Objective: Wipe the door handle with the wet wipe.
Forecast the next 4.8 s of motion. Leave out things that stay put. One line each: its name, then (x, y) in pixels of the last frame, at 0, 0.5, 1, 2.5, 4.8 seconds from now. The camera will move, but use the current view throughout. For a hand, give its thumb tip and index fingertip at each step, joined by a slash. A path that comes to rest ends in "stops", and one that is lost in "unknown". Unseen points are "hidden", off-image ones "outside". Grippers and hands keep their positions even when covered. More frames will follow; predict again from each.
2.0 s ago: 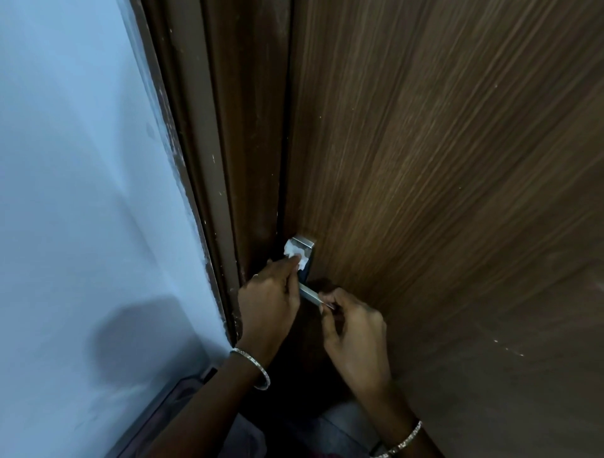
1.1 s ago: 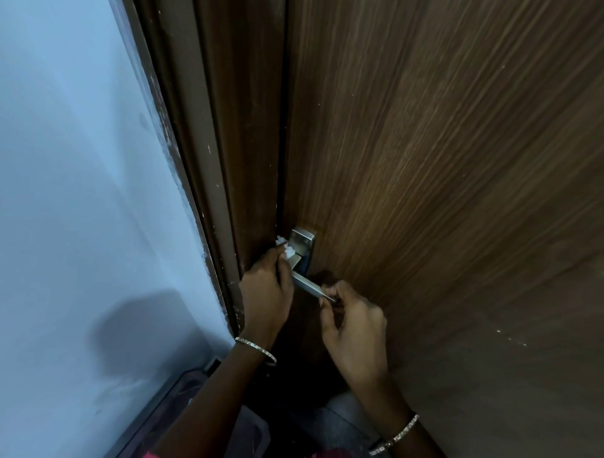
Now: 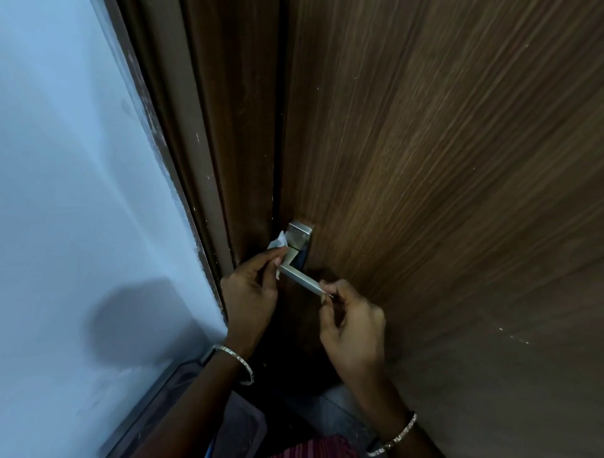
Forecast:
white wet wipe: (277, 244) (272, 253) hidden (296, 263) (301, 289)
left hand: (274, 260)/(281, 243) (274, 280)/(278, 261) (319, 331)/(331, 324) (268, 288)/(270, 282) (256, 274)/(265, 260)
right hand: (327, 300)/(321, 286) (328, 299)/(320, 286) (324, 295)/(322, 272) (299, 288)/(295, 267) (298, 297)/(288, 282)

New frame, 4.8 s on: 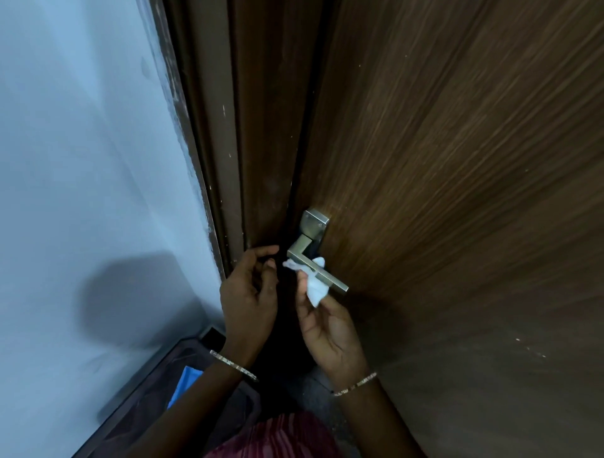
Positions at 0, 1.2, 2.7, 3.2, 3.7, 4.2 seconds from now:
white wet wipe: (312, 280) (348, 289) (304, 256) (293, 237) (307, 265) (309, 279)
left hand: (267, 261)/(277, 247) (290, 281)/(297, 265) (292, 264)/(300, 247) (290, 238)/(294, 231) (304, 269)/(311, 266) (305, 288)/(310, 284)
right hand: (309, 288)/(299, 271) (361, 293)/(357, 282) (329, 282)/(336, 269) (349, 296)/(350, 281) (356, 294)/(342, 284) (366, 309)/(350, 282)

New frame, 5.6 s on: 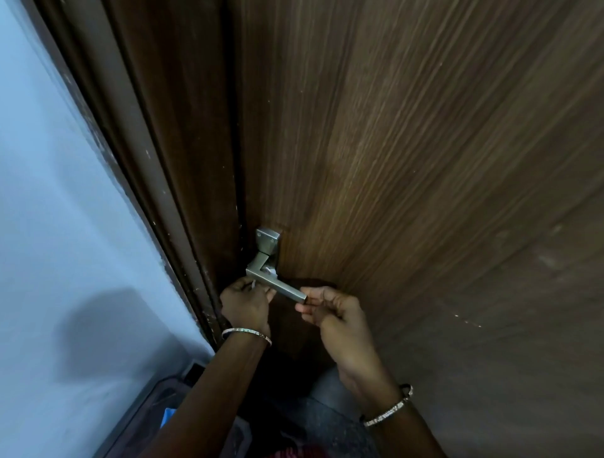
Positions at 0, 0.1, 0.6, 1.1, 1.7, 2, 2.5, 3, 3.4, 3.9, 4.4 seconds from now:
white wet wipe: (267, 274) (273, 274) (274, 272) (258, 276) (281, 281) (294, 293) (292, 295) (274, 288) (281, 297) (290, 308) (273, 287)
left hand: (268, 281)/(266, 273) (273, 280)/(273, 274) (271, 273)/(267, 268) (262, 276)/(264, 271) (281, 295)/(287, 286) (293, 312)/(305, 299) (262, 305)/(269, 282) (262, 317)/(269, 282) (256, 322)/(269, 279) (234, 305)/(243, 276) (230, 307)/(246, 268)
right hand: (312, 310)/(298, 294) (311, 309)/(297, 294) (316, 311)/(300, 294) (314, 313)/(299, 292) (317, 289)/(307, 279) (299, 287)/(292, 281) (305, 296)/(295, 284) (288, 305)/(276, 284) (253, 290)/(244, 270) (299, 312)/(295, 297) (274, 299)/(264, 289)

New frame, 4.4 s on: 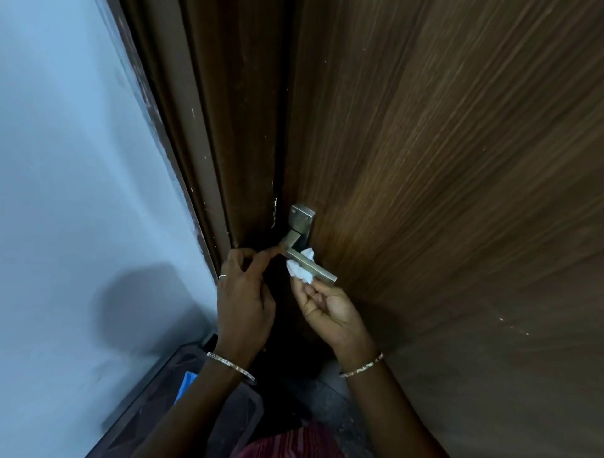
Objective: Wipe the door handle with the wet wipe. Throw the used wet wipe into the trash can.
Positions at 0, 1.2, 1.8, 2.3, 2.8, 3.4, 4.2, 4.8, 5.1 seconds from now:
white wet wipe: (301, 267) (302, 211) (292, 223) (322, 255) (287, 238) (308, 243) (332, 257) outside outside
left hand: (258, 282)/(277, 244) (261, 275)/(268, 236) (259, 275)/(262, 235) (266, 275)/(275, 241) (273, 278)/(284, 239) (276, 278)/(295, 230) (277, 278)/(290, 245) outside/(278, 447) outside
right hand: (302, 279)/(292, 268) (313, 227)/(306, 213) (303, 259)/(291, 234) (330, 263)/(330, 256) (312, 260)/(302, 254) (311, 255)/(308, 249) (333, 264)/(345, 261) outside outside

